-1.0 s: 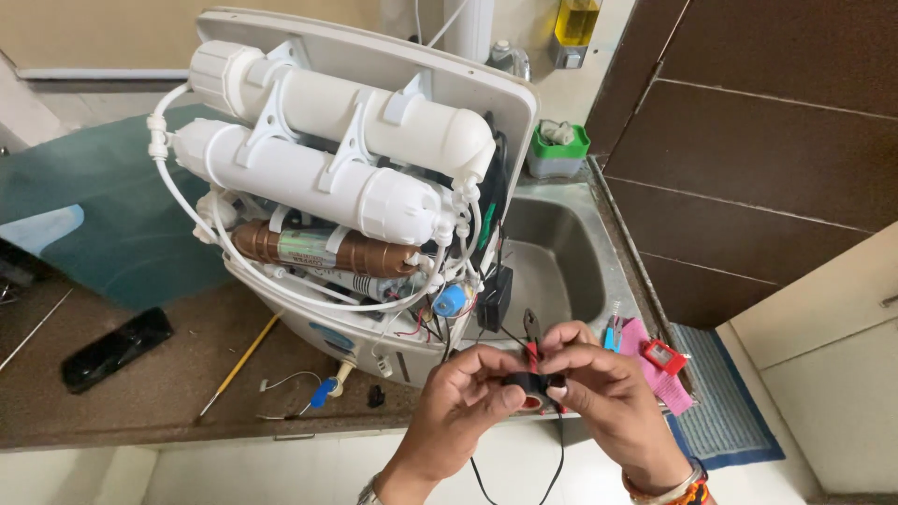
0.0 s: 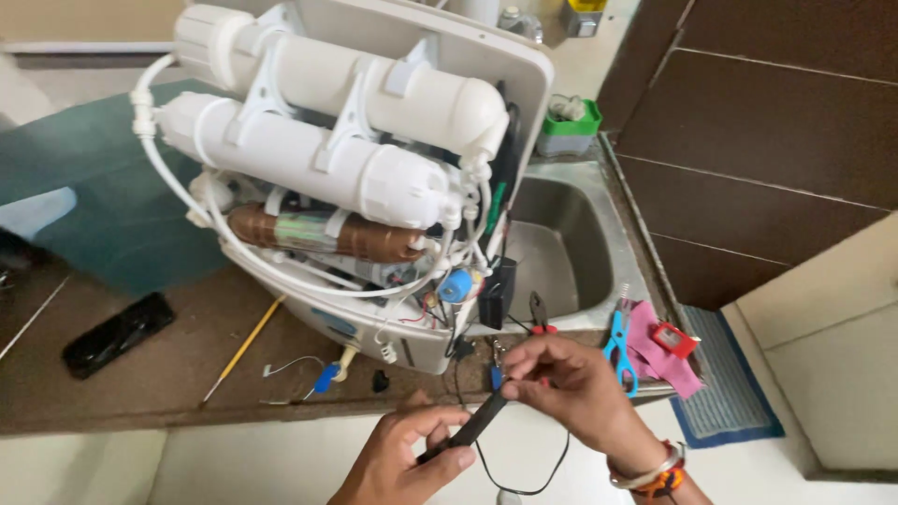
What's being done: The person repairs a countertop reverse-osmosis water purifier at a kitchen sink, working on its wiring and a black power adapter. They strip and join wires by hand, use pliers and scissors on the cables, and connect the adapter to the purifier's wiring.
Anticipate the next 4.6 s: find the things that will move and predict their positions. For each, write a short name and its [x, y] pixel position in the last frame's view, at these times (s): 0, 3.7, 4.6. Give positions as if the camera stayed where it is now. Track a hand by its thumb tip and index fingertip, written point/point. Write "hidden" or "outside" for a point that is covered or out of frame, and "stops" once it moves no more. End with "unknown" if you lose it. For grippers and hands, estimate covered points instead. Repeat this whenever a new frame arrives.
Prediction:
roll of black electrical tape: [432, 456] hidden [276, 363]
strip of black electrical tape: [480, 418] hidden [542, 376]
blue-handled scissors: [619, 345] [500, 434] [630, 351]
left hand: [468, 465]/[468, 428] [274, 387]/[282, 352] [533, 418]/[539, 388]
right hand: [515, 389]/[511, 372] [536, 458]/[532, 458] [624, 385]/[638, 384]

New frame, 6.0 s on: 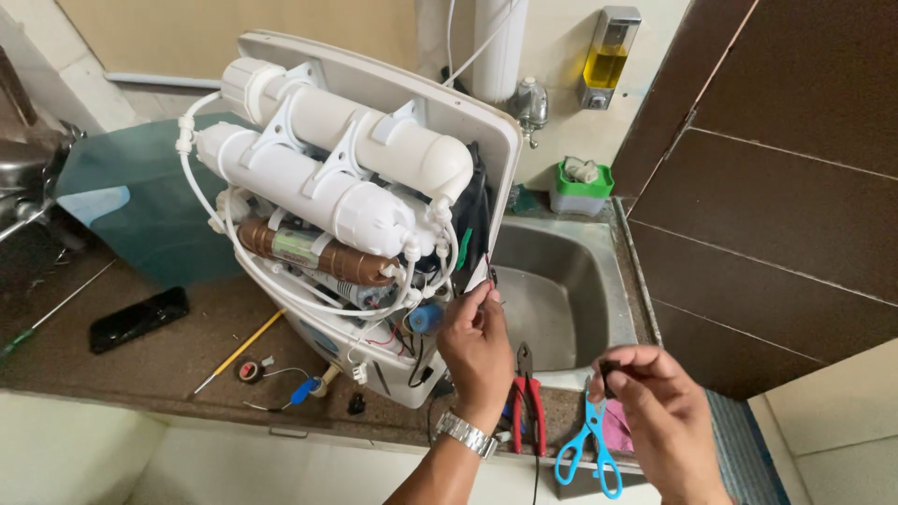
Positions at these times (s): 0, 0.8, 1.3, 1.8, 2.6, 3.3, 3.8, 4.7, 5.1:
strip of black electrical tape: [612, 376] [472, 288] [464, 298] [475, 292] [455, 293] [471, 290] [467, 296] [467, 291] [474, 291]
thin red and black wire: [494, 285] [423, 272] [399, 270] [424, 281] [423, 288] [430, 291] [434, 293] [427, 293] [434, 281]
left hand: [493, 295]/[488, 281] [421, 283]/[424, 274] [404, 277]/[392, 261] [422, 292]/[410, 272] [429, 302]/[421, 269] [432, 304]/[417, 283] [436, 308]/[433, 304] [418, 301]/[429, 296] [420, 288]/[419, 272]
right hand: [621, 377]/[611, 363] [479, 289]/[469, 268] [473, 291]/[478, 307] [478, 289]/[486, 301] [468, 293]/[466, 291] [485, 292]/[473, 283] [483, 299]/[457, 293] [486, 297]/[442, 284] [489, 293]/[471, 282]

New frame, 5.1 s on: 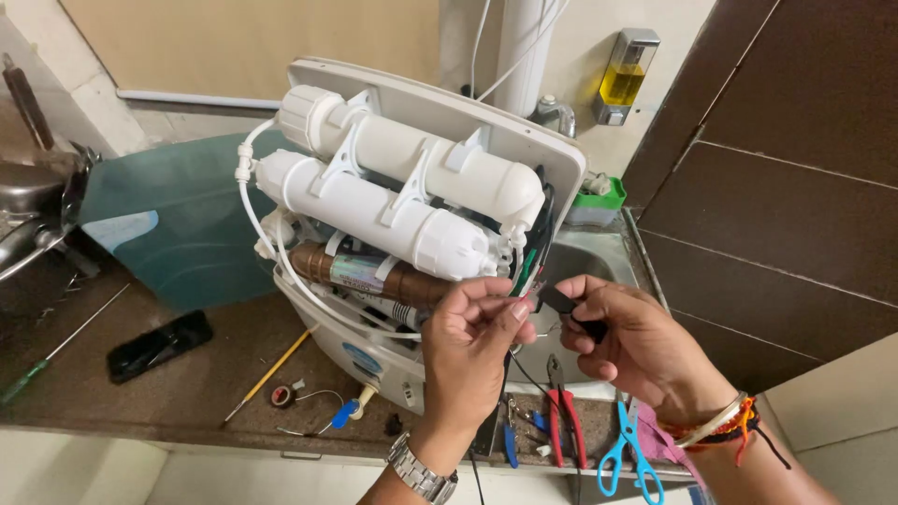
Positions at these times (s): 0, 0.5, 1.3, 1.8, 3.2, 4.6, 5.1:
strip of black electrical tape: [567, 306] [566, 312] [577, 309] [569, 314] [513, 276] [546, 300] [548, 301]
black power adapter with cord: [487, 432] [500, 424] [507, 424] [511, 422] [493, 423] [493, 399] [493, 399]
thin red and black wire: [533, 297] [542, 301] [548, 304] [549, 307] [526, 285] [541, 283] [542, 286]
left hand: [522, 305]/[514, 289] [530, 314]/[510, 299] [541, 318]/[523, 304] [546, 322]/[524, 306] [513, 293]/[527, 312] [540, 318]/[539, 307] [540, 319]/[542, 308]
right hand: [585, 308]/[562, 297] [578, 310]/[562, 304] [595, 312]/[576, 306] [591, 313]/[568, 306] [547, 304]/[537, 285] [562, 325]/[551, 291] [576, 336]/[581, 301]

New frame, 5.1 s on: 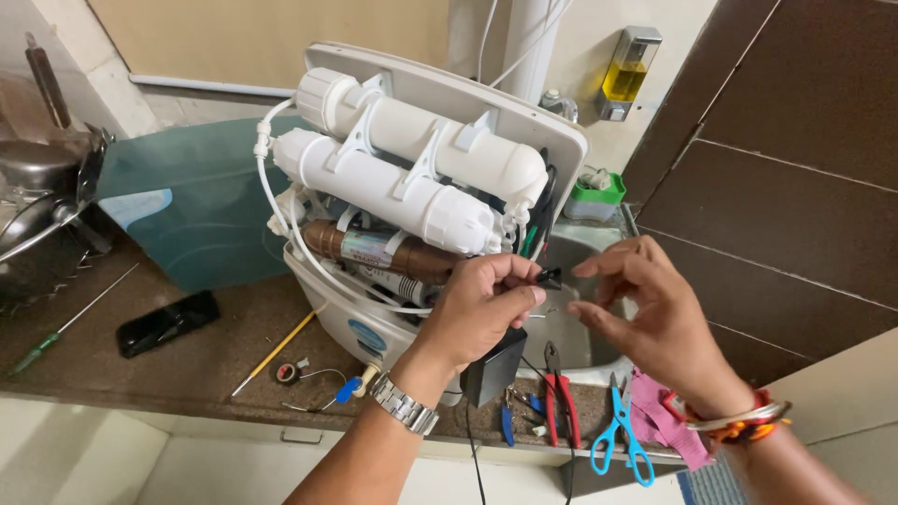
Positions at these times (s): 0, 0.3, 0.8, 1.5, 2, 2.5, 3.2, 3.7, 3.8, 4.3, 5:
strip of black electrical tape: [549, 278] [547, 289] [554, 294] [553, 295] [566, 309] [562, 303] [562, 301] [556, 295] [551, 292] [516, 278] [518, 290]
black power adapter with cord: [494, 369] [496, 370] [490, 373] [489, 374] [492, 378] [483, 376] [497, 364] [496, 373] [494, 391] [486, 382] [475, 385]
left hand: [540, 295]/[542, 285] [537, 299]/[543, 291] [537, 301]/[543, 292] [534, 295]/[540, 295] [541, 288]/[543, 294] [539, 281]/[547, 301] [537, 281]/[541, 287] [520, 288]/[535, 292] [536, 307]/[543, 295] [507, 286]/[528, 299] [521, 302]/[525, 295]
right hand: [574, 310]/[579, 278] [560, 309]/[567, 290] [576, 308]/[558, 313] [557, 329]/[573, 313] [601, 325]/[587, 329] [598, 311]/[588, 320] [597, 302]/[585, 312] [596, 287]/[579, 300] [591, 280]/[574, 292] [547, 285]/[535, 265] [553, 305]/[523, 284]

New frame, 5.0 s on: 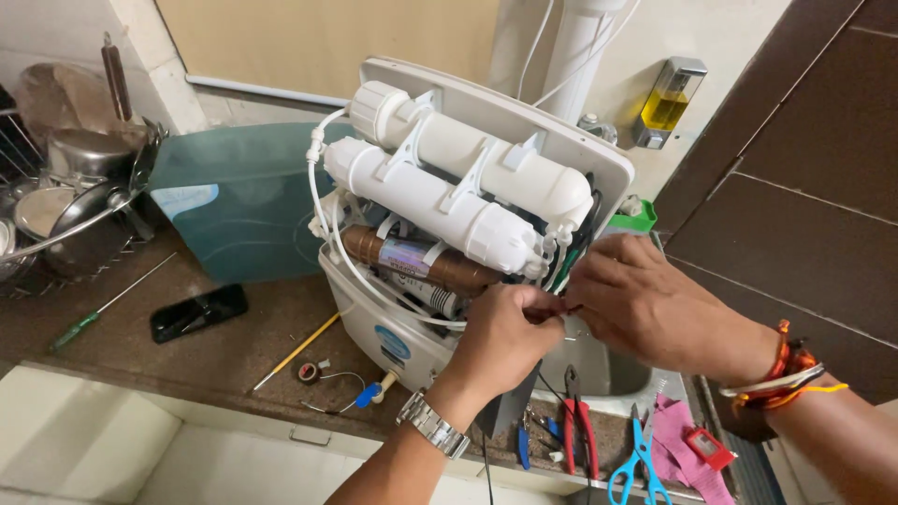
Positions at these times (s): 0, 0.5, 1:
strip of black electrical tape: [558, 309] [578, 316] [567, 301]
right hand: [595, 326]/[566, 302] [591, 323]/[582, 290] [579, 305]/[569, 273]

